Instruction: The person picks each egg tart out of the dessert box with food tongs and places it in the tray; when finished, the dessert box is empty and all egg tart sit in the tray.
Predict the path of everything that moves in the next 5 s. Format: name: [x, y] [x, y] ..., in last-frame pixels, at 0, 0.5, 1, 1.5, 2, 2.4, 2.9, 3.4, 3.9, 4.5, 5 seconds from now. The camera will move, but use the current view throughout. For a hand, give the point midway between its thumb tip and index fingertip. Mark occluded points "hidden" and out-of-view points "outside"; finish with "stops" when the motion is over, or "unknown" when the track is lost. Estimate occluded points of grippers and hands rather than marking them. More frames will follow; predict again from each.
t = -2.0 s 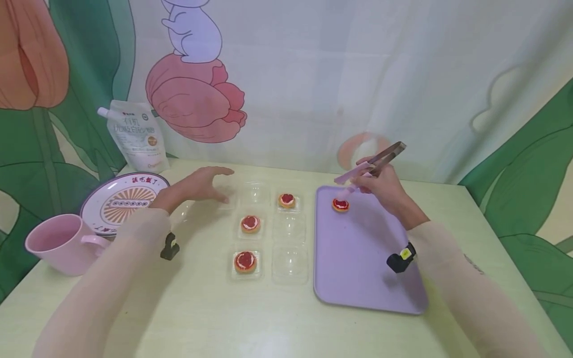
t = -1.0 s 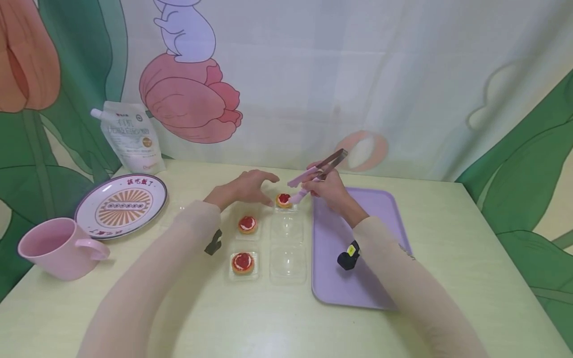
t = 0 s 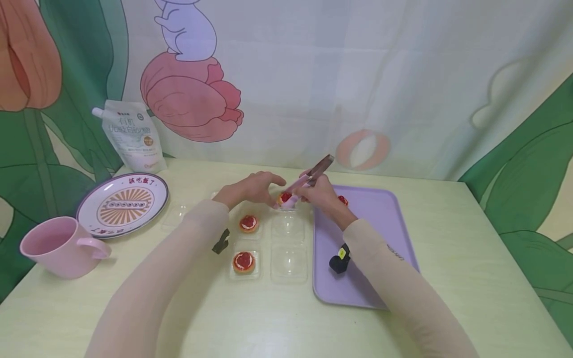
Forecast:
metal tongs with pink tips: [306, 180] [307, 181] [309, 179] [339, 165] [388, 167] [400, 177] [397, 183] [401, 179] [403, 174] [399, 174] [384, 168]
egg tart with red topping: [286, 200] [286, 199] [287, 197] [310, 184] [353, 185] [369, 196] [369, 202] stops
left hand: [283, 194] [282, 194] [282, 194] [282, 194] [283, 194] [282, 194] [282, 194] [282, 194] [283, 194] [284, 192] [264, 189]
right hand: [296, 185] [296, 186] [298, 184] [322, 172] [363, 173] [375, 183] [376, 187] [380, 182] [381, 179] [378, 177] [361, 173]

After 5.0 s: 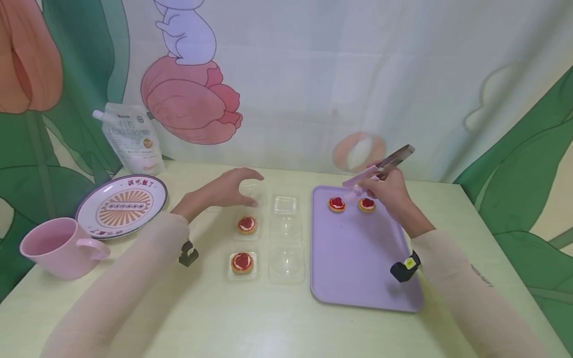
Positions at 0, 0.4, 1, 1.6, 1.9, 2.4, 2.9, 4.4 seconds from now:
metal tongs with pink tips: [380, 169] [355, 169] [305, 178] [278, 185] [271, 190] [264, 195] [263, 195] [285, 184]
egg tart with red topping: [246, 225] [246, 225] [246, 225] [246, 225] [246, 225] [246, 224] [246, 223] [262, 208]
left hand: [262, 191] [245, 201] [241, 214] stops
right hand: [358, 175] [336, 175] [292, 182] [267, 192] [262, 196] [257, 201] [257, 203] [275, 190]

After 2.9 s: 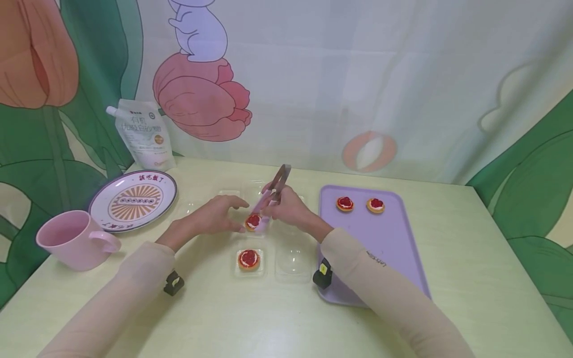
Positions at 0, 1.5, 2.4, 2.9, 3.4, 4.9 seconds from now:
metal tongs with pink tips: [271, 193] [294, 182] [361, 180] [372, 190] [372, 200] [373, 199]
egg tart with red topping: [253, 221] [269, 206] [328, 202] [342, 211] [345, 223] [345, 224]
right hand: [264, 201] [283, 189] [338, 185] [350, 195] [352, 203] [353, 202]

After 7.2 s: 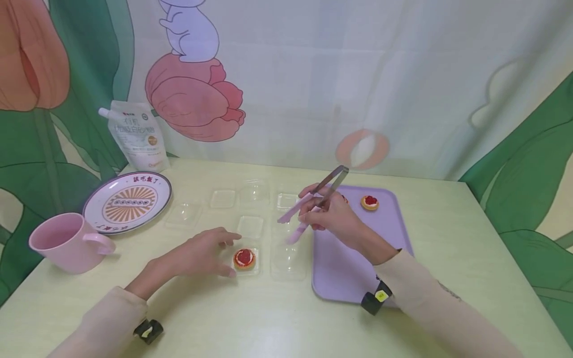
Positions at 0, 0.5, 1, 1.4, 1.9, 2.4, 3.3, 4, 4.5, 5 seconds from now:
metal tongs with pink tips: [315, 200] [288, 211] [268, 222] [263, 229] [261, 231] [260, 233] [265, 226] [307, 201] [357, 193] [397, 196]
egg tart with red topping: [244, 259] [244, 259] [244, 259] [243, 259] [242, 259] [243, 260] [245, 255] [278, 226] [323, 214] [358, 212]
right hand: [299, 205] [276, 218] [259, 226] [254, 231] [252, 234] [252, 237] [255, 232] [291, 207] [334, 199] [367, 199]

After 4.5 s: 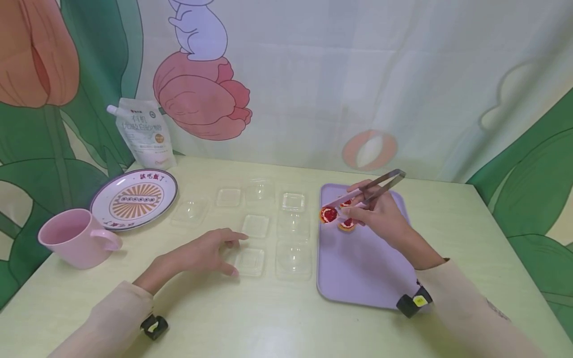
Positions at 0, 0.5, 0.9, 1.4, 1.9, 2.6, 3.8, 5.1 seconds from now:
metal tongs with pink tips: [364, 194] [404, 198] [408, 203] [404, 204] [402, 202] [404, 200] [436, 186] [474, 217]
egg tart with red topping: [329, 215] [364, 213] [375, 220] stops
right hand: [340, 200] [373, 200] [384, 203] [381, 205] [380, 202] [381, 201] [405, 186] [453, 209]

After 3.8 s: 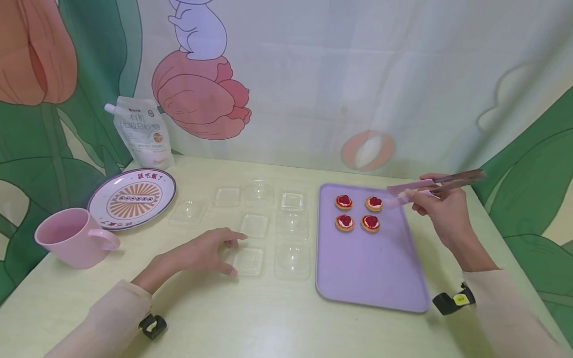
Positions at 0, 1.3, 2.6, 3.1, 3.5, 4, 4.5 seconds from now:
metal tongs with pink tips: [434, 186] [471, 217] [464, 233] [452, 237] [451, 241] [452, 246] [455, 249]
right hand: [403, 186] [450, 209] [456, 234] [445, 243] [442, 246] [446, 250] [446, 253]

